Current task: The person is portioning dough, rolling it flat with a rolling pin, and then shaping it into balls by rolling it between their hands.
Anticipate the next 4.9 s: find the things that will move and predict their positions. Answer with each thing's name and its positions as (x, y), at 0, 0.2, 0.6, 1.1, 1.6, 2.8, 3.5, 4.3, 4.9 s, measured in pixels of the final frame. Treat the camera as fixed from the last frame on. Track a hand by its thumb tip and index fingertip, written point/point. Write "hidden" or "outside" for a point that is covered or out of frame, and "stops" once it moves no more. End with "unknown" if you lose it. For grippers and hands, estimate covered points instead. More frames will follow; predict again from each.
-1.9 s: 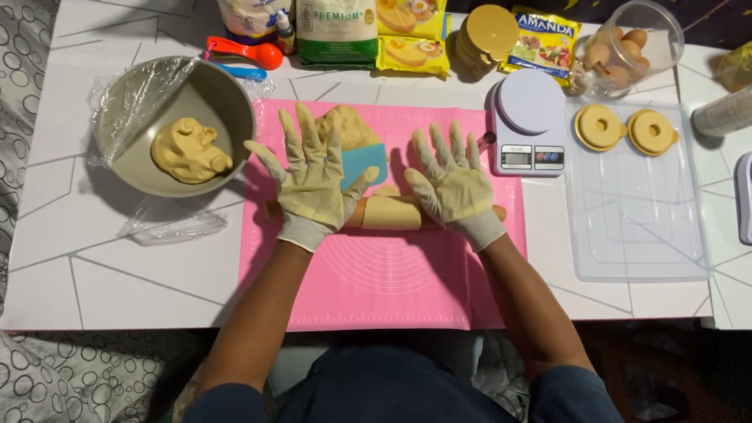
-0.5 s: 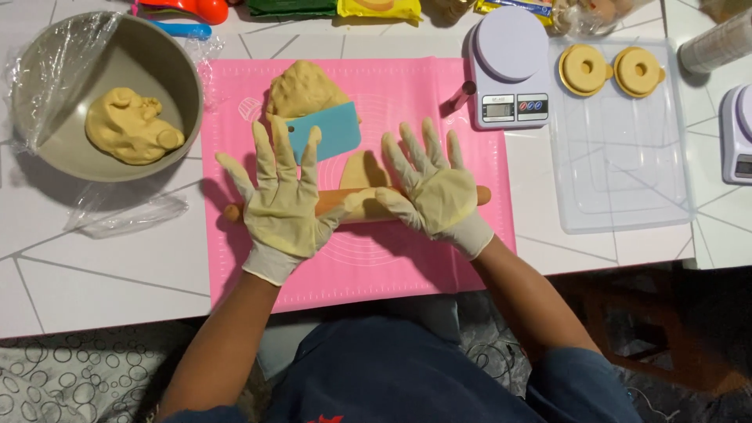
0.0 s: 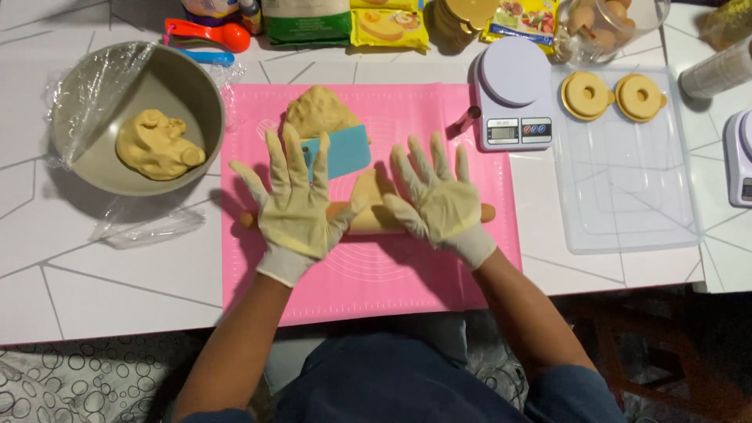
wooden rolling pin: (368, 217) (369, 220) (370, 201) (370, 195) (369, 205) (373, 250) (376, 276) (333, 190) (250, 173)
small piece of dough: (375, 206) (374, 206) (376, 195) (375, 192) (372, 199) (374, 216) (373, 220) (372, 232) (371, 230)
left hand: (366, 200)/(322, 132) (358, 202)/(322, 144) (357, 154)/(311, 98) (346, 142)/(301, 87) (357, 168)/(313, 112) (336, 268)/(337, 231) (339, 311)/(331, 264) (316, 244)/(280, 225) (276, 212)/(236, 212)
right hand: (387, 200)/(395, 146) (387, 202)/(395, 150) (390, 169)/(392, 122) (390, 148)/(392, 105) (387, 178)/(385, 134) (416, 257)/(408, 216) (416, 308)/(413, 258) (491, 185)/(486, 169) (370, 197)/(382, 152)

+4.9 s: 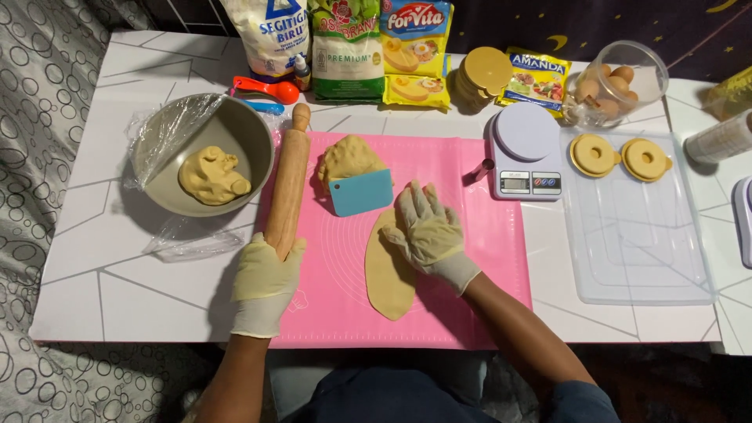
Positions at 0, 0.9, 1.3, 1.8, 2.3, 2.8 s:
small piece of dough: (390, 264) (388, 267) (387, 272) (385, 279) (382, 288) (387, 301)
left hand: (306, 241)/(270, 238) (303, 251)/(240, 225) (324, 253)/(270, 224) (346, 233)/(305, 210) (343, 237)/(312, 221) (344, 245)/(319, 235)
right hand: (390, 234)/(405, 194) (384, 259)/(390, 215) (383, 272)/(385, 229) (378, 274)/(384, 229) (371, 303)/(377, 249) (387, 302)/(389, 279)

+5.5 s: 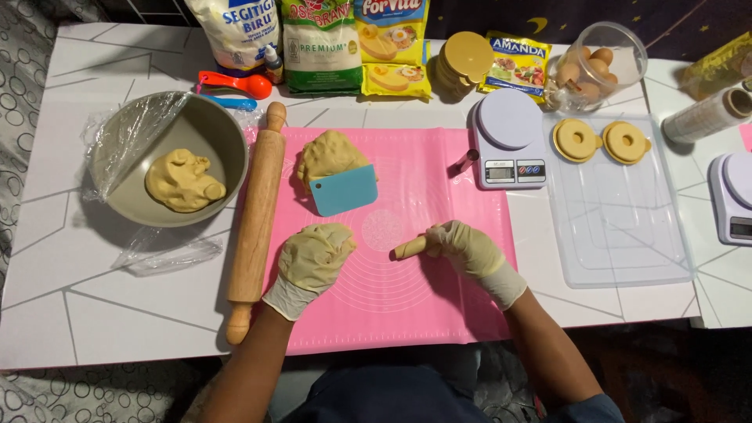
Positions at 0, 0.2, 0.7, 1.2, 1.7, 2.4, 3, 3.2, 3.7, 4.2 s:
small piece of dough: (416, 246) (417, 244) (416, 246) (412, 251) (407, 250) (402, 245) (427, 225) (416, 244) stops
right hand: (420, 235)/(431, 260) (430, 240)/(429, 252) (415, 252)/(408, 236) (411, 239)/(425, 243) (409, 267)/(406, 246) (390, 260)/(401, 246) (420, 241)/(417, 235) (422, 277)/(418, 273) (418, 262)/(410, 205) (413, 265)/(415, 269)

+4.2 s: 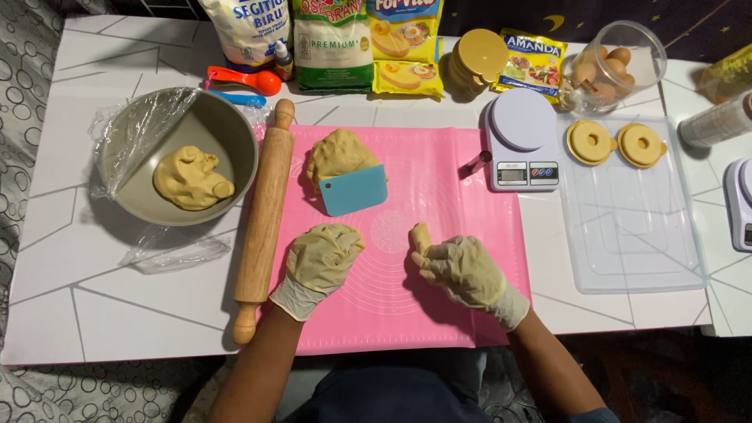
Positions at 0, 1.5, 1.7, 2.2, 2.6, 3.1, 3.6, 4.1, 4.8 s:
small piece of dough: (422, 243) (421, 234) (422, 237) (419, 236) (421, 242) (416, 245) (416, 241) (451, 241) (454, 224)
left hand: (355, 249)/(356, 238) (352, 251)/(353, 239) (356, 250)/(356, 237) (356, 250)/(357, 238) (357, 248)/(357, 237) (356, 248)/(357, 236) (354, 250)/(355, 237) (357, 251)/(356, 240) (385, 228)/(367, 216)
right hand: (421, 268)/(423, 273) (431, 250)/(426, 246) (429, 255)/(427, 251) (408, 250)/(411, 239) (408, 258)/(417, 254) (406, 253)/(400, 242) (417, 245)/(410, 240) (449, 196)/(461, 227) (452, 184)/(451, 202)

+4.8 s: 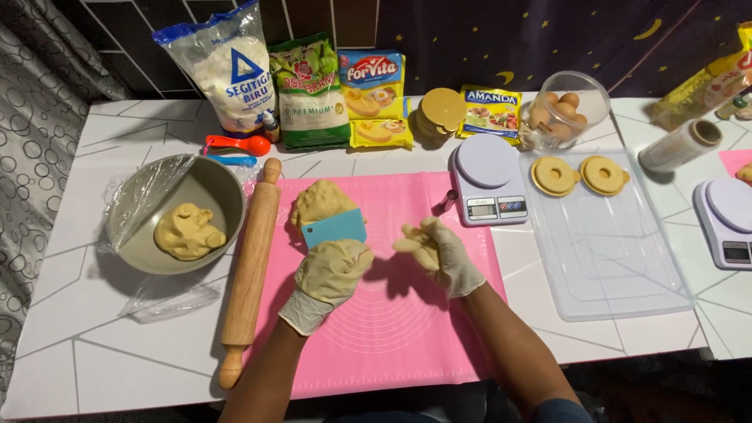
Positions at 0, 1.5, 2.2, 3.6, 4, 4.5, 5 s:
left hand: (373, 267)/(356, 256) (368, 274)/(369, 260) (359, 272)/(357, 254) (366, 280)/(368, 260) (362, 283)/(368, 264) (367, 281)/(374, 261) (351, 265)/(363, 251)
right hand: (418, 218)/(419, 234) (412, 228)/(403, 252) (416, 247)/(411, 240) (426, 232)/(403, 218) (426, 232)/(406, 238) (418, 285)/(400, 209) (422, 241)/(411, 235)

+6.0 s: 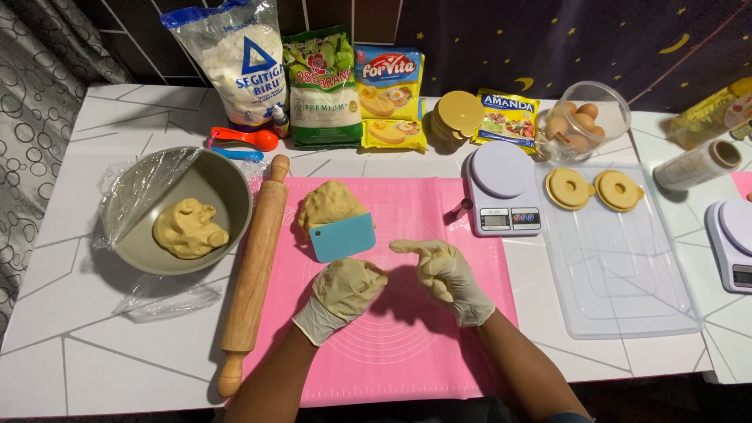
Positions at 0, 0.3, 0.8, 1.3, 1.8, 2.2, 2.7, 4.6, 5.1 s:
small piece of dough: (435, 275) (434, 273) (424, 258) (435, 274) (436, 266) (437, 275) (437, 275) (435, 236) (415, 224)
left hand: (360, 273)/(371, 258) (352, 269)/(365, 259) (362, 280)/(373, 262) (346, 261)/(364, 255) (344, 259)/(357, 252) (362, 264)/(372, 250) (366, 276)/(372, 256) (379, 287)/(394, 283) (467, 354)/(464, 344)
right hand: (421, 273)/(400, 250) (431, 258)/(425, 264) (424, 262)/(407, 231) (427, 263)/(418, 245) (434, 271)/(429, 255) (429, 261)/(440, 265) (424, 251)/(445, 270) (444, 244)/(430, 227) (390, 217)/(401, 197)

